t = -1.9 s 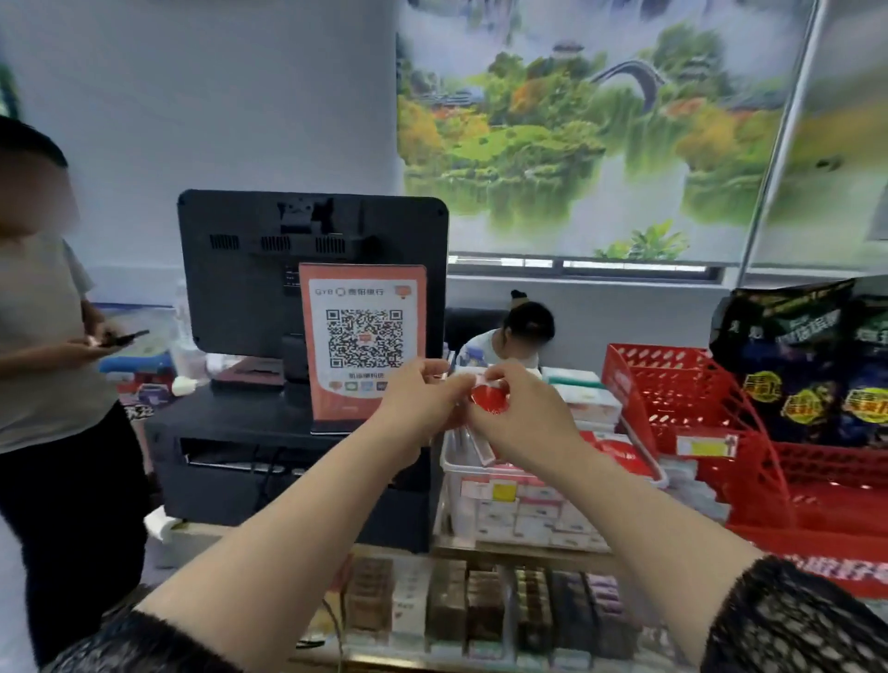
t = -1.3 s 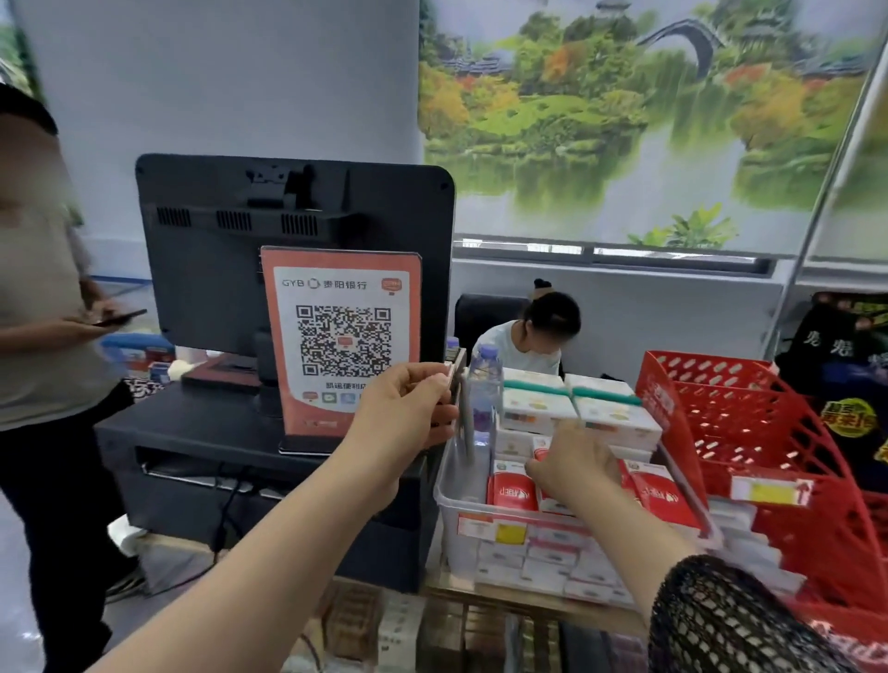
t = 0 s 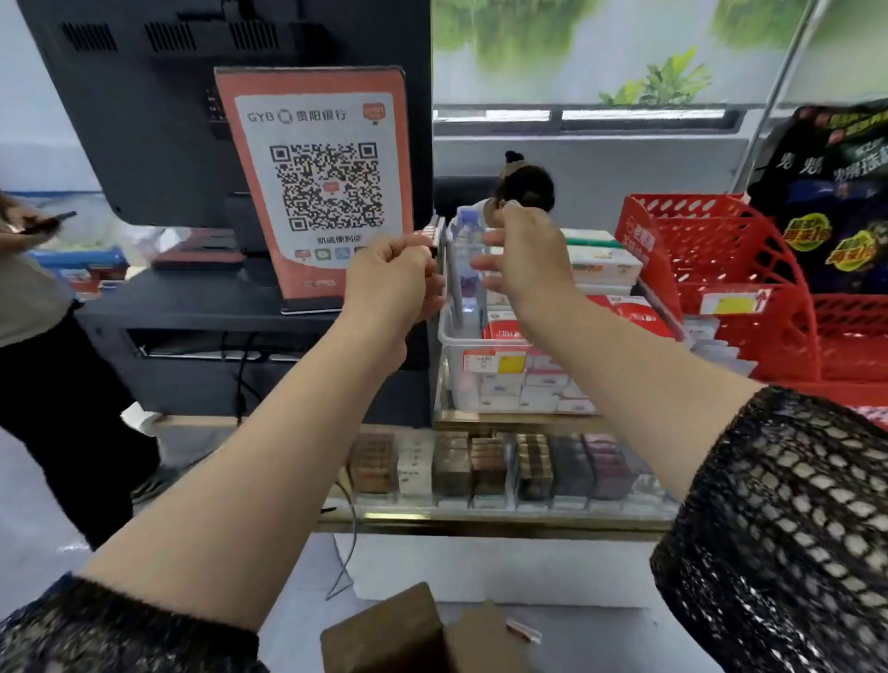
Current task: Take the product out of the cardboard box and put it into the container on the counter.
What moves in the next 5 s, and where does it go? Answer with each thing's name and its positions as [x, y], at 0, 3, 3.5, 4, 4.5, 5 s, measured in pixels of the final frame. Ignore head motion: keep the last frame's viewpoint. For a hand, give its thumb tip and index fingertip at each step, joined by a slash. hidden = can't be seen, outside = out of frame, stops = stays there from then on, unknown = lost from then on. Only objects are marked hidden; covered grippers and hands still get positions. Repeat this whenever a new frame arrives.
red and white tissue pack: hidden [396, 670] [423, 521] [545, 227] [508, 282] [512, 302]
right hand: [503, 208]/[486, 224] [395, 627]/[386, 615] [397, 528]/[397, 456] [511, 230]/[539, 195] [491, 277]/[520, 257] [497, 317]/[519, 286]

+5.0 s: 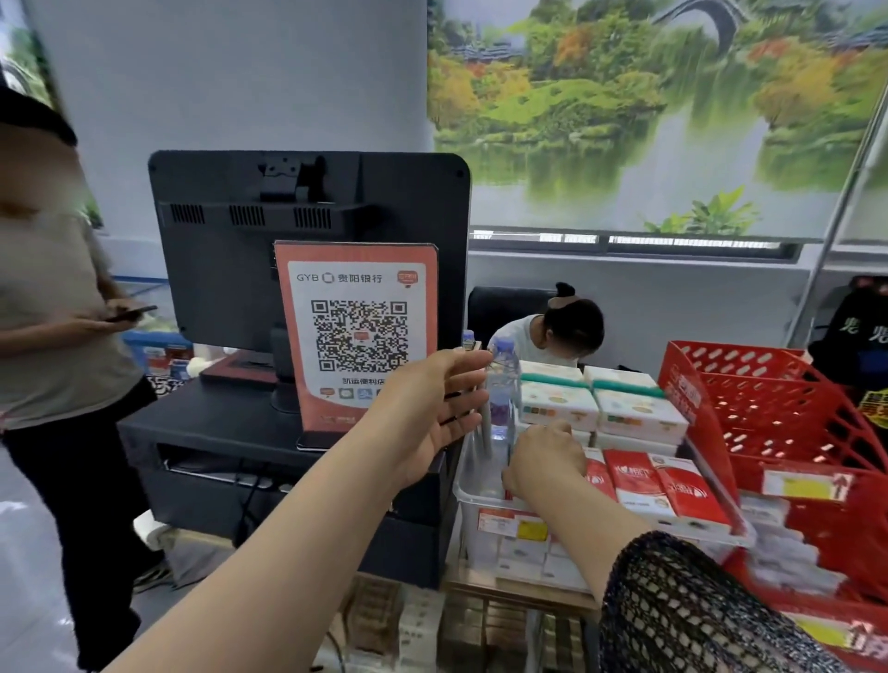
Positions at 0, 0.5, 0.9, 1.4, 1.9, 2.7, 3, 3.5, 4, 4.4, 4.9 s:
red and white tissue pack: [537, 459] [542, 478] stops
left hand: [466, 355]/[496, 361] [466, 368]/[485, 369] [441, 386]/[453, 387] [338, 608]/[351, 604] outside outside outside outside outside outside outside
right hand: [521, 467]/[548, 433] [522, 369]/[535, 382] [534, 366]/[508, 376] [456, 552]/[426, 566] outside outside outside outside outside outside outside

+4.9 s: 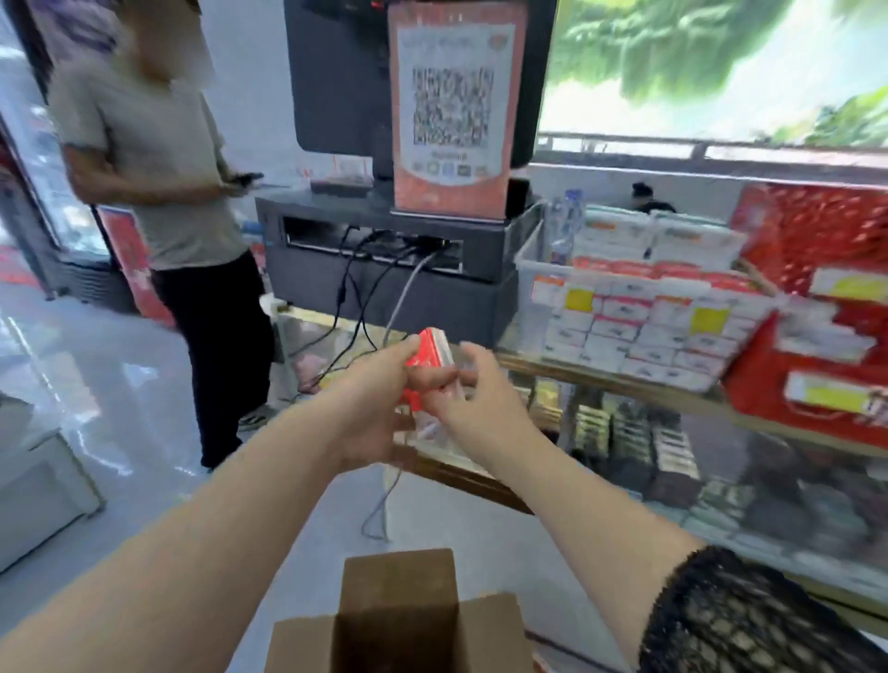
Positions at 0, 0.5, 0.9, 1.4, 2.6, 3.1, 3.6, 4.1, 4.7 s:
red and white tissue pack: [431, 369] [594, 153] [667, 167] [727, 245] [741, 271] stops
left hand: [444, 356]/[468, 378] [578, 146]/[570, 145] [654, 173]/[630, 168] [576, 158]/[578, 147] [525, 225]/[532, 212] [455, 354]/[465, 351] [407, 629]/[412, 629] outside outside
right hand: [423, 388]/[451, 343] [579, 155]/[630, 129] [628, 186]/[678, 158] [706, 253]/[747, 237] [553, 219]/[549, 222] [496, 324]/[487, 331] [444, 605]/[434, 614] [420, 656]/[415, 661] [418, 672]/outside

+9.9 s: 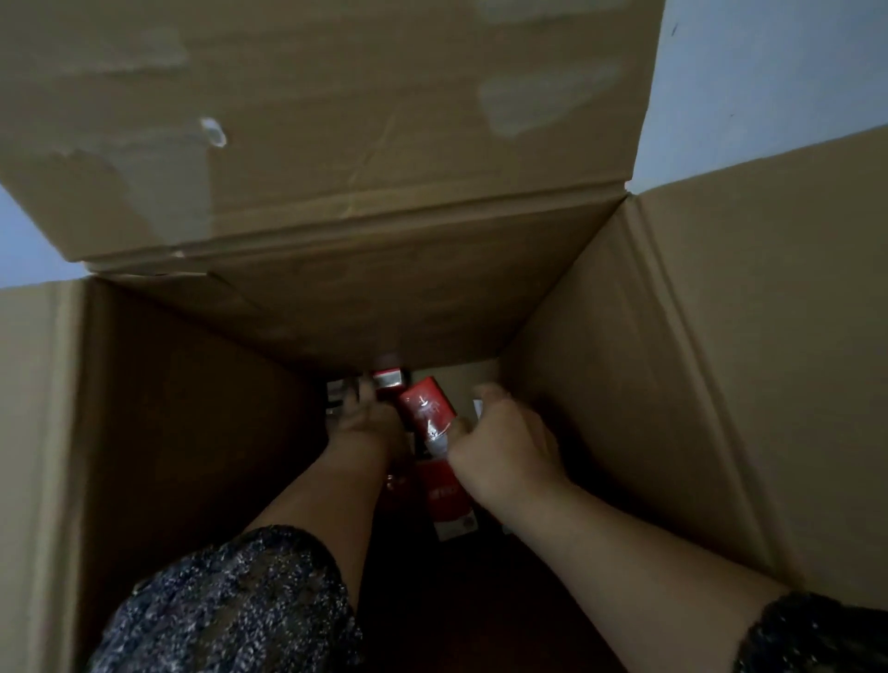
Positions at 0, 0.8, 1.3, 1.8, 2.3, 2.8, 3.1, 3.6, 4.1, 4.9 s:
red and white tissue pack: [372, 382] [391, 382] hidden hidden hidden hidden hidden hidden hidden hidden
left hand: [411, 443]/[395, 394] [365, 408]/[366, 388] unknown
right hand: [450, 407]/[468, 377] [428, 413]/[450, 369] unknown

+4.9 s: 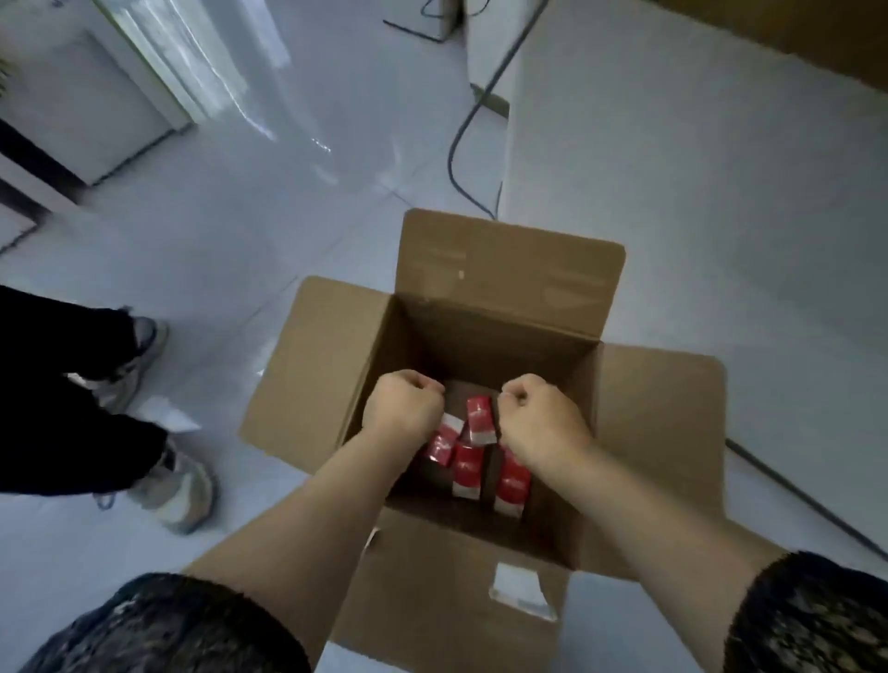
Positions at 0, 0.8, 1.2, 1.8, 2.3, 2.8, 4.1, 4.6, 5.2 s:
red and white tissue pack: [422, 412] [422, 412] [422, 412] [429, 398] [411, 284] hidden hidden hidden hidden
left hand: [433, 382]/[446, 389] [455, 422]/[452, 424] [459, 424]/[453, 426] [432, 390]/[428, 390] [396, 277]/[394, 264] unknown
right hand: [504, 383]/[498, 385] [483, 401]/[484, 399] [480, 406]/[478, 404] [459, 372]/[462, 358] [413, 242]/[421, 178] unknown

